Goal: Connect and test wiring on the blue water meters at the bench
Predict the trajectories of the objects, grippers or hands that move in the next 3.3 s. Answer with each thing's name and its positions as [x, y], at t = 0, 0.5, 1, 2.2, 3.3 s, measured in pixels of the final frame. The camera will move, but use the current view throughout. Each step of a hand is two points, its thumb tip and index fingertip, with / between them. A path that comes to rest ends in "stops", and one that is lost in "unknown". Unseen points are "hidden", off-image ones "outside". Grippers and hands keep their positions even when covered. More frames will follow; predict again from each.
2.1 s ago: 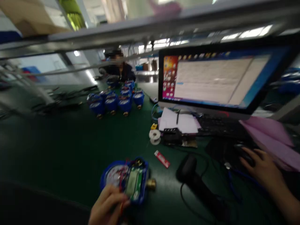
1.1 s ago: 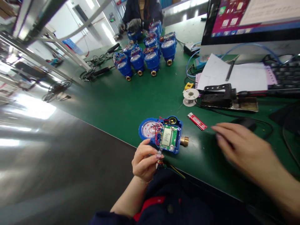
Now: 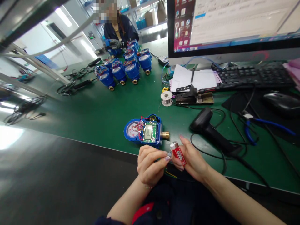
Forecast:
red lighter: [178, 154] [181, 154] [176, 158] [177, 148] [177, 116]
test lead with connector and colored wires: [167, 171] [169, 172] [169, 170] [165, 167] [149, 157]
left hand: [168, 158]/[169, 161] [169, 158]/[170, 161] [170, 157]/[171, 161] [163, 152]/[164, 157] [144, 144]/[146, 145]
right hand: [178, 136]/[173, 159] [180, 145]/[176, 160] [173, 147]/[178, 166] [176, 134]/[171, 148] [174, 129]/[174, 120]

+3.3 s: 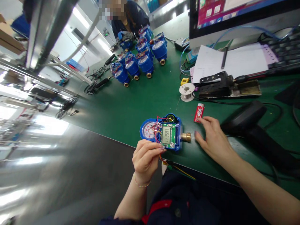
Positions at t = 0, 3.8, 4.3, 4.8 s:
right hand: [197, 131]/[196, 119] outside outside [294, 130]/[291, 121]

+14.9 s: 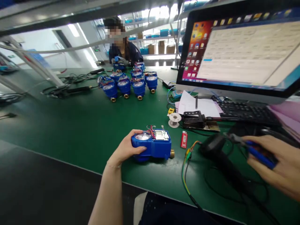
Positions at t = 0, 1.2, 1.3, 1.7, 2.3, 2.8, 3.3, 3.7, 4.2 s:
blue-handled cutting pliers: [253, 148] [174, 138] [174, 137] [174, 137] [173, 139] [173, 137] [172, 137] [173, 143] [174, 138]
right hand: [237, 153]/[229, 140] [182, 141]/[176, 132] [182, 142]/[176, 132] [185, 137]/[176, 132] [184, 136]/[178, 132] [182, 138]/[175, 133] [181, 135]/[176, 131] [184, 141]/[177, 132] [181, 140]/[176, 129]

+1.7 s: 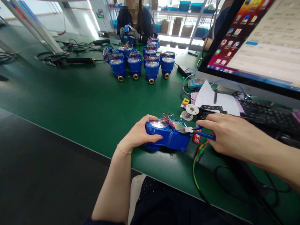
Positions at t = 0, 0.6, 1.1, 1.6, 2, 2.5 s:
blue-handled cutting pliers: [198, 132] [198, 133] [197, 132] [197, 131] [199, 138] [199, 133]
right hand: [210, 133]/[198, 126] [211, 132]/[202, 126] [205, 133]/[196, 127] [207, 130]/[199, 125] [209, 138]/[203, 126] [203, 136]/[201, 122]

